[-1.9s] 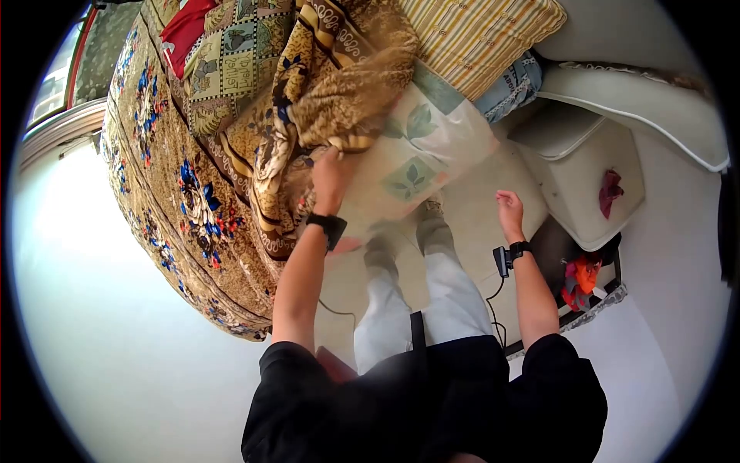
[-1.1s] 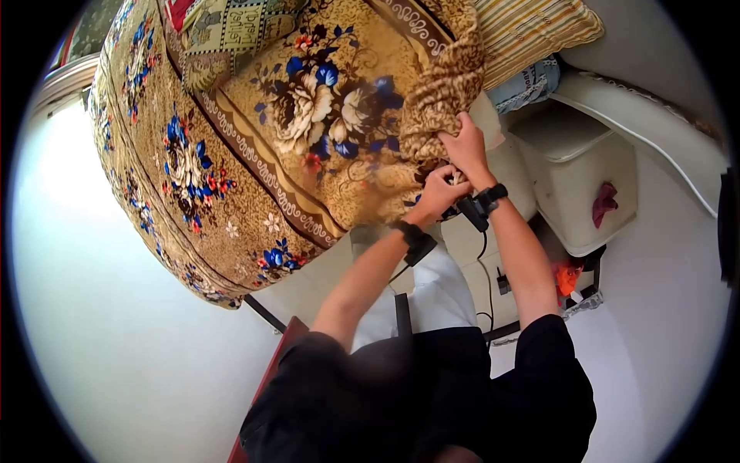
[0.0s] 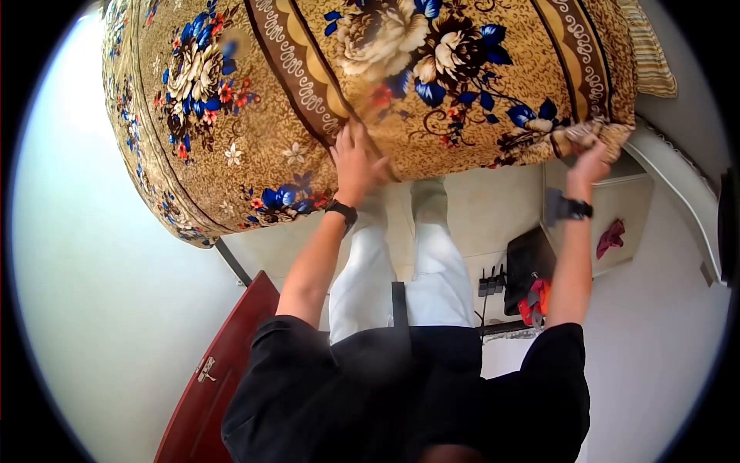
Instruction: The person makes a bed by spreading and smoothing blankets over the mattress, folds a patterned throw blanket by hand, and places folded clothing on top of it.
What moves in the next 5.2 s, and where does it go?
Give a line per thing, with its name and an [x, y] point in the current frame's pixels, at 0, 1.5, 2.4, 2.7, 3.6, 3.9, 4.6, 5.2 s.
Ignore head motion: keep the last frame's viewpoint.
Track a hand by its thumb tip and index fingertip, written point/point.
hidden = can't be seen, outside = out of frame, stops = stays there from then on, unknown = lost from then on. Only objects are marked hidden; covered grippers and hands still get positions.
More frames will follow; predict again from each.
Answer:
brown floral blanket: [330, 93] [161, 101] stops
right hand: [599, 142]/[594, 143] [484, 70]/[500, 69] outside outside outside outside [398, 36]/[391, 24] unknown

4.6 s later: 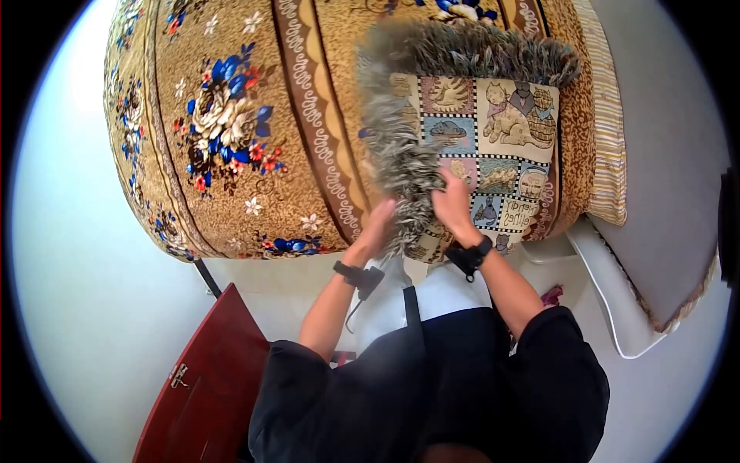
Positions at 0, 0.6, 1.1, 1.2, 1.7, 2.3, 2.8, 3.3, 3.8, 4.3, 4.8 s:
fringed cat-patterned throw blanket: [468, 145] [530, 158] [197, 212] [133, 174] [338, 131] [339, 134] [356, 135] [360, 162] [361, 195] [367, 225] [408, 303]
left hand: [396, 202]/[405, 198] [388, 187]/[398, 182] [62, 214]/[48, 205] [38, 264]/[29, 253] [213, 234]/[210, 220] [287, 127]/[270, 104] [358, 94]/[352, 77] [357, 246]/[352, 227] [395, 183]/[392, 177] [405, 238]/[416, 217] [417, 320]/[439, 319]

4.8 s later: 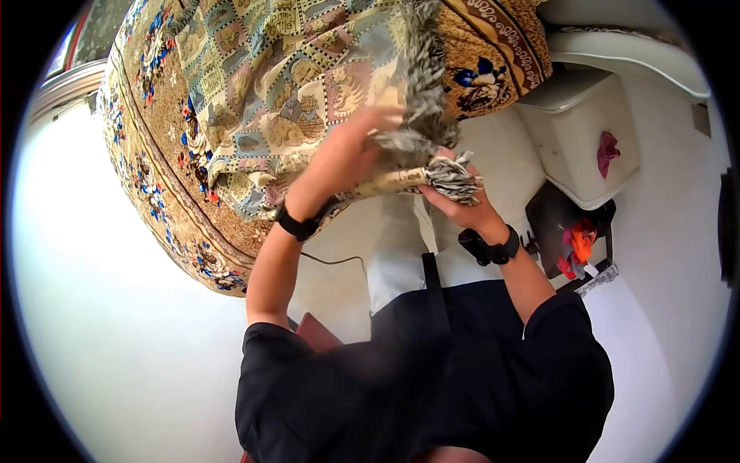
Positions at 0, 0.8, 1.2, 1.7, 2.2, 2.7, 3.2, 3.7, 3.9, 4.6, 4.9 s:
fringed cat-patterned throw blanket: [318, 98] [254, 131] [198, 126] [186, 131] [162, 165] [110, 197] [184, 224] [184, 107] [102, 107] [246, 289] [323, 211]
left hand: [375, 142]/[394, 122] [377, 163]/[378, 148] [303, 185]/[315, 165] [265, 171]/[277, 151] [235, 198]/[216, 175] [192, 226]/[174, 219] [170, 314]/[169, 309] [97, 208]/[100, 209] unknown
right hand: [420, 190]/[416, 171] [395, 205]/[386, 188] [332, 179]/[333, 162] [288, 164]/[286, 142] [239, 181]/[217, 170] unknown

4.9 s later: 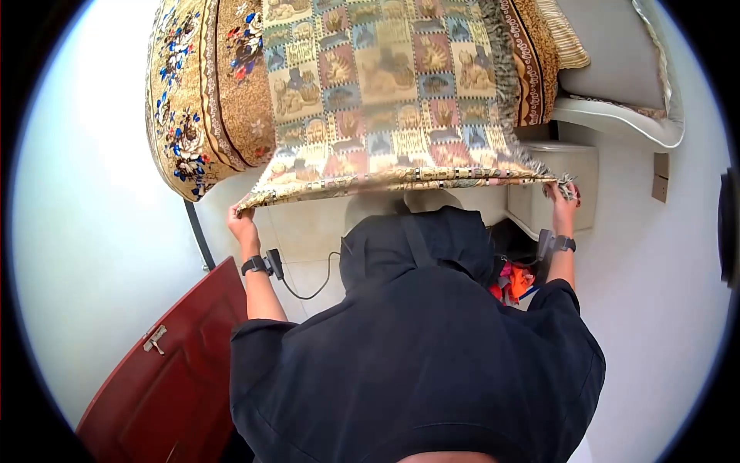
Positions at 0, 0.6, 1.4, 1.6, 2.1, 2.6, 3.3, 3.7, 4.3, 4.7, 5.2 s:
fringed cat-patterned throw blanket: [387, 93] [398, 106] [359, 11] outside outside outside outside outside outside outside outside
left hand: [247, 205]/[245, 201] [247, 212]/[245, 204] [238, 79]/[240, 80] [247, 41]/[247, 44] [259, 8]/[254, 14] [261, 17]/[259, 24] [273, 24]/[267, 38] [280, 8]/[277, 11] [297, 39]/[294, 33] [281, 78]/[275, 75] unknown
right hand: [554, 184]/[557, 181] [552, 193]/[554, 192] [519, 40]/[524, 41] [501, 7]/[510, 9] outside outside outside outside outside outside unknown

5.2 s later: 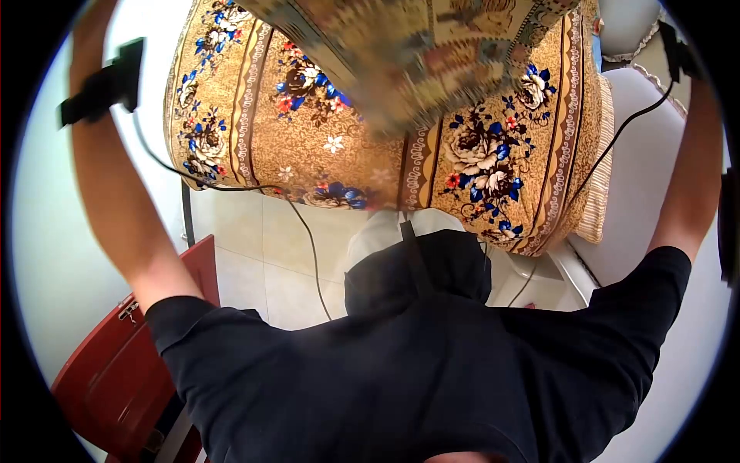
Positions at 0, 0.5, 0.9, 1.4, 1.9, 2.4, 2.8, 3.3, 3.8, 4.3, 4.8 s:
fringed cat-patterned throw blanket: [410, 52] outside [392, 181] [397, 136] [402, 46] [394, 49] [385, 53] [378, 52] [380, 51] [378, 61] outside

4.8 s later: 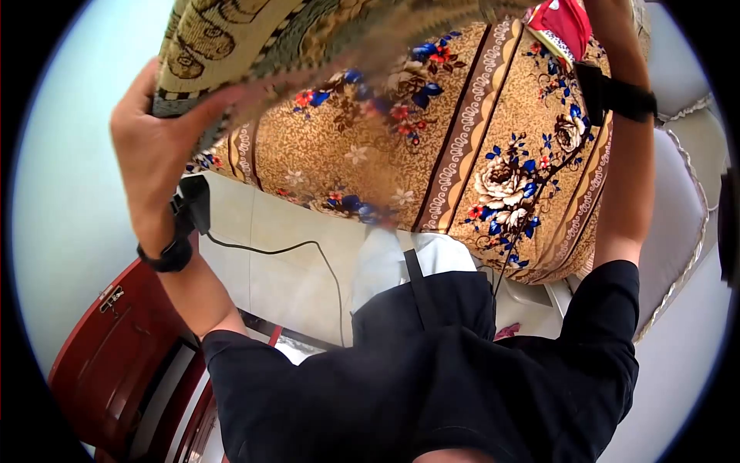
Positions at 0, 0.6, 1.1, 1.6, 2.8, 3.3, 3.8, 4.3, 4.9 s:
fringed cat-patterned throw blanket: [324, 41] [456, 120] [450, 126] [445, 131] [457, 146] [452, 120] [447, 117] [453, 118] [457, 135]
left hand: [236, 95]/[212, 68] [401, 206]/[407, 200] [385, 173]/[383, 178] [390, 189]/[387, 192] [362, 149]/[376, 154] [400, 93]/[393, 88] [401, 102]/[376, 89] [400, 102]/[373, 98] [394, 109]/[388, 114]
right hand: outside [538, 196]/[527, 192] [496, 200]/[494, 203] [487, 210]/[491, 208] [537, 153]/[544, 148] [516, 102]/[536, 108] [478, 106]/[493, 91] [500, 126]/[530, 114] [515, 163]/[509, 158]

